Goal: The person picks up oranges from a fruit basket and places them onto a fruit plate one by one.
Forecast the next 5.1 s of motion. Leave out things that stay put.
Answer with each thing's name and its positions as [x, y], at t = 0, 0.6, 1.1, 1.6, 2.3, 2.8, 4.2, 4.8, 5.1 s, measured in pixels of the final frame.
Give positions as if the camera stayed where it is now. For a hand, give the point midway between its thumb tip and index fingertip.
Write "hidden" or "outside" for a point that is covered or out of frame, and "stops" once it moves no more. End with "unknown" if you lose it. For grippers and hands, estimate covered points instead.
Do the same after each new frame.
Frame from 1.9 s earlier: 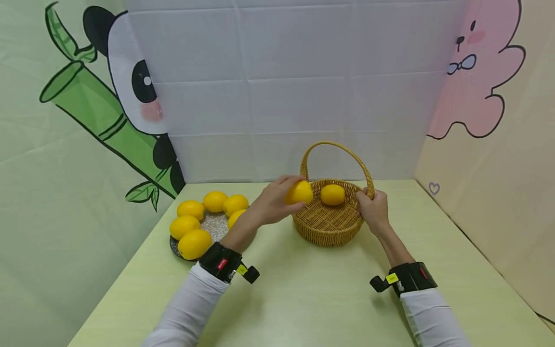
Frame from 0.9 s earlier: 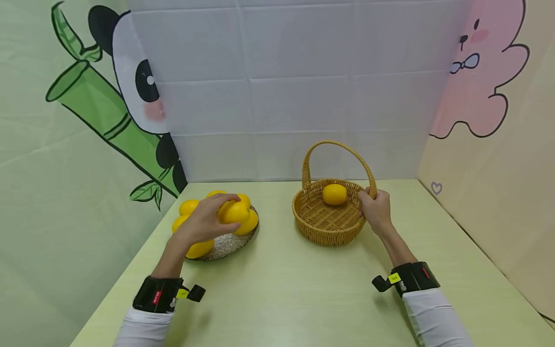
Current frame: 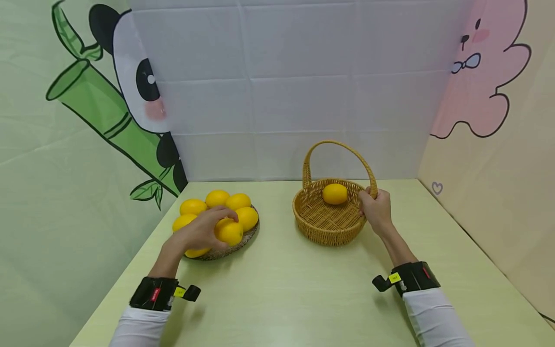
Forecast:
yellow-orange citrus fruit: [336, 194] [336, 194] [336, 194] [336, 194] [336, 194] [336, 194] [328, 199] stops
left hand: [225, 234] [225, 238] [230, 237] [253, 217] [307, 197] [323, 189] [327, 197] [322, 201] [321, 202]
right hand: [355, 199] [355, 198] [355, 197] [355, 198] [355, 198] [351, 198] [343, 202] stops

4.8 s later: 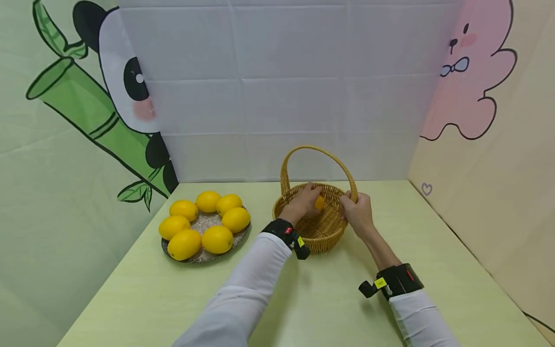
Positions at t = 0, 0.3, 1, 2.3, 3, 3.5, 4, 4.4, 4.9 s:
yellow-orange citrus fruit: [317, 202] [317, 202] [318, 200] [291, 200] [245, 201] [214, 203] [204, 209] [205, 212] [207, 216]
left hand: [314, 202] [313, 204] [316, 202] [288, 203] [242, 205] [214, 207] [201, 211] [203, 211] [206, 215]

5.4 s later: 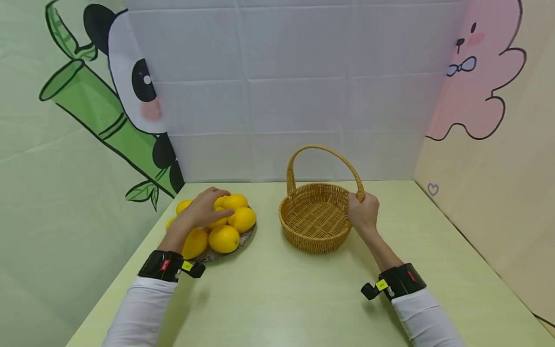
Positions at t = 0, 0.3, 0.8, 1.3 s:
wicker basket with handle: [317, 217] [324, 214] [342, 210] [358, 209]
left hand: [226, 203] [243, 196] [269, 204] [278, 218]
right hand: [345, 200] [352, 199] [371, 199] [387, 197]

